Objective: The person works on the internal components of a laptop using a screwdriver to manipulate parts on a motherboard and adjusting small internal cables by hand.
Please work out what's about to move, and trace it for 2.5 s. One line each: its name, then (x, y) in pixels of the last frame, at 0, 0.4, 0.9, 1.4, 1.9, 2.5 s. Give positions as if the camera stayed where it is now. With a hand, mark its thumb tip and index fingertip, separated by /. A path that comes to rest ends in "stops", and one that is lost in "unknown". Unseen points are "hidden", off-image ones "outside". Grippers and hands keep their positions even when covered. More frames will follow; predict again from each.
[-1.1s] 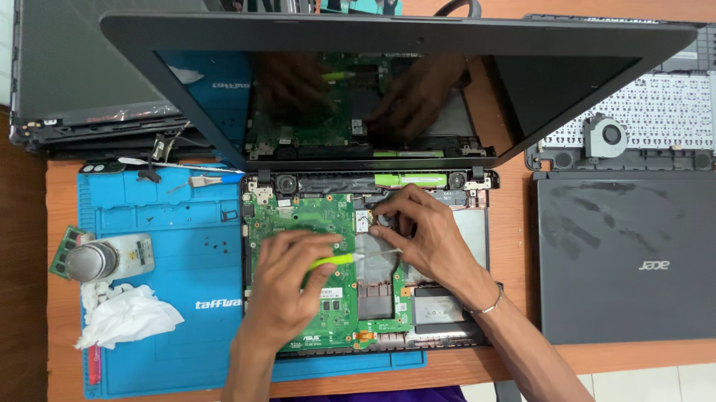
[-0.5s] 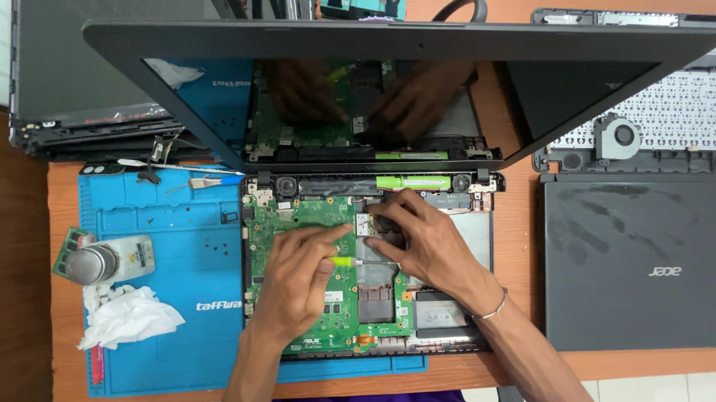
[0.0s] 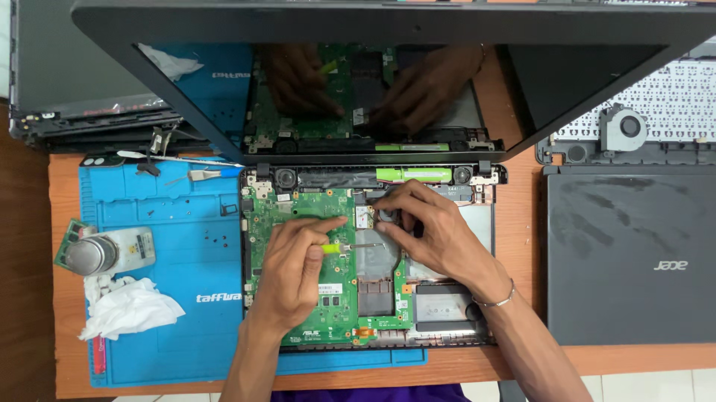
small screwdriver with yellow-green handle: (340, 248) (342, 247) (366, 261) (371, 264) (377, 261) (369, 266)
left hand: (322, 242)/(326, 250) (322, 241)/(324, 249) (349, 258)/(344, 256) (356, 264)/(351, 255) (362, 260)/(355, 249) (353, 268)/(341, 263)

